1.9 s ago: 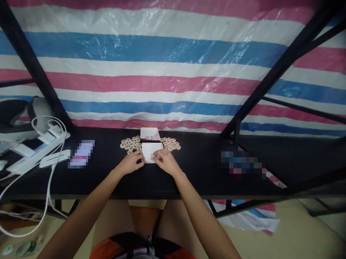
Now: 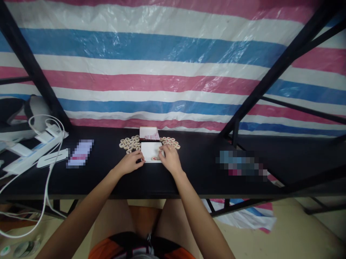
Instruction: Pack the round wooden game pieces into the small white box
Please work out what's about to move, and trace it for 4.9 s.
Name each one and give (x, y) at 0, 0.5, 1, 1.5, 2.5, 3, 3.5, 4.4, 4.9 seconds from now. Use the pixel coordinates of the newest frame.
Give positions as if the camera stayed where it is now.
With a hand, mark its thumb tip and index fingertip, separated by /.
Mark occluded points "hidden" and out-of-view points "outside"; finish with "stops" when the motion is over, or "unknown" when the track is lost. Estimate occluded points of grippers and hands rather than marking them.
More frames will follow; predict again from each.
round wooden game piece: (161, 150) (149, 158) stops
round wooden game piece: hidden hidden hidden (168, 151) (144, 157) stops
round wooden game piece: hidden hidden hidden hidden hidden (166, 149) (166, 150) (158, 154) (159, 154)
left hand: (144, 161)/(144, 162) (144, 161)/(144, 162) (145, 161)/(146, 161) (145, 162)/(146, 162) (144, 162)/(147, 155) (145, 161)/(145, 162) stops
right hand: (161, 152)/(159, 151) (150, 161)/(148, 162) (161, 152)/(157, 152) (168, 153)/(167, 151) (146, 162)/(142, 159) (168, 152)/(162, 146) (166, 152)/(164, 148) (160, 155)/(157, 154) (161, 154)/(156, 152)

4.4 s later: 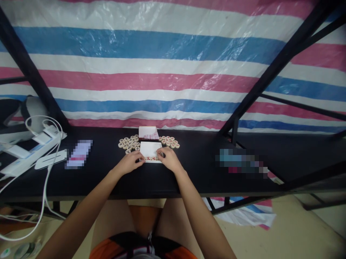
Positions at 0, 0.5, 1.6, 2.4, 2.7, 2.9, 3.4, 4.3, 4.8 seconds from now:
round wooden game piece: hidden hidden (170, 149) (154, 154) stops
right hand: (160, 155)/(156, 154) (161, 153)/(155, 151) (170, 152)/(169, 146) (154, 156)/(153, 155) (154, 156)/(151, 156) (155, 156)/(151, 156) (152, 155)/(153, 159) (162, 148)/(159, 150) (169, 151)/(167, 145)

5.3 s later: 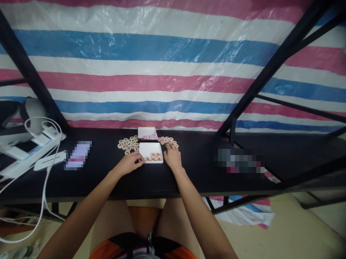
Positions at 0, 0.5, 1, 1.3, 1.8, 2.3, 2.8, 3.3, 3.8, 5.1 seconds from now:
round wooden game piece: (167, 147) (167, 149) (149, 153) stops
right hand: (166, 150)/(166, 145) (167, 151)/(166, 150) (150, 155)/(149, 154) (147, 157)/(146, 157) (146, 157)/(144, 156) (146, 158)/(145, 158) (146, 158)/(146, 158) (147, 157)/(146, 158) (148, 157)/(147, 158) (158, 149)/(157, 148)

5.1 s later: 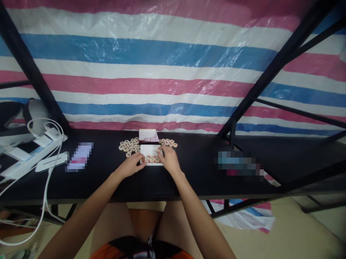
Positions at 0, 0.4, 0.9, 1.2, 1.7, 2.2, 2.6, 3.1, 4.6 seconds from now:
round wooden game piece: (159, 150) (145, 157) (145, 157) hidden hidden hidden hidden hidden hidden
round wooden game piece: (175, 145) (175, 145) (175, 146) (175, 146) (172, 144) (160, 152) (159, 152) (157, 152) hidden
right hand: (159, 152)/(158, 150) (146, 158)/(144, 157) (166, 145)/(163, 142) (174, 148)/(173, 145) (171, 145)/(171, 144) (159, 153)/(158, 153) (158, 152)/(158, 156) (160, 152)/(154, 153) (155, 152)/(152, 152)

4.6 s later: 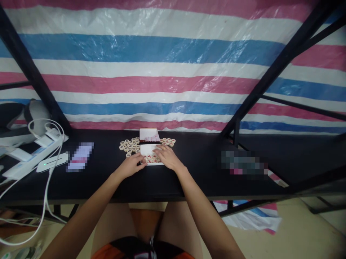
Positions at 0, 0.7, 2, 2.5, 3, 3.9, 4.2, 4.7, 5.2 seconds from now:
round wooden game piece: hidden hidden hidden (171, 145) (173, 147) (154, 152) stops
right hand: (156, 152)/(153, 152) (157, 152)/(155, 153) (159, 151)/(157, 154) (170, 148)/(167, 142) (174, 149)/(171, 147) (155, 154)/(152, 154) (155, 154)/(151, 155) (156, 152)/(153, 152) (159, 151)/(158, 155)

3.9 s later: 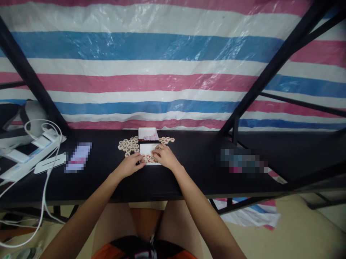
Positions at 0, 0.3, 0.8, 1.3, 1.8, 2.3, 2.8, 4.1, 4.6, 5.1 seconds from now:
round wooden game piece: hidden hidden hidden hidden hidden hidden hidden (164, 144) (157, 146) (149, 152)
right hand: (155, 154)/(151, 153) (154, 153)/(150, 154) (155, 151)/(152, 152) (158, 150)/(157, 154) (162, 146)/(158, 150) (158, 149)/(156, 152) (153, 152)/(153, 156) (164, 149)/(164, 144) (157, 146)/(156, 147) (148, 153)/(147, 153)

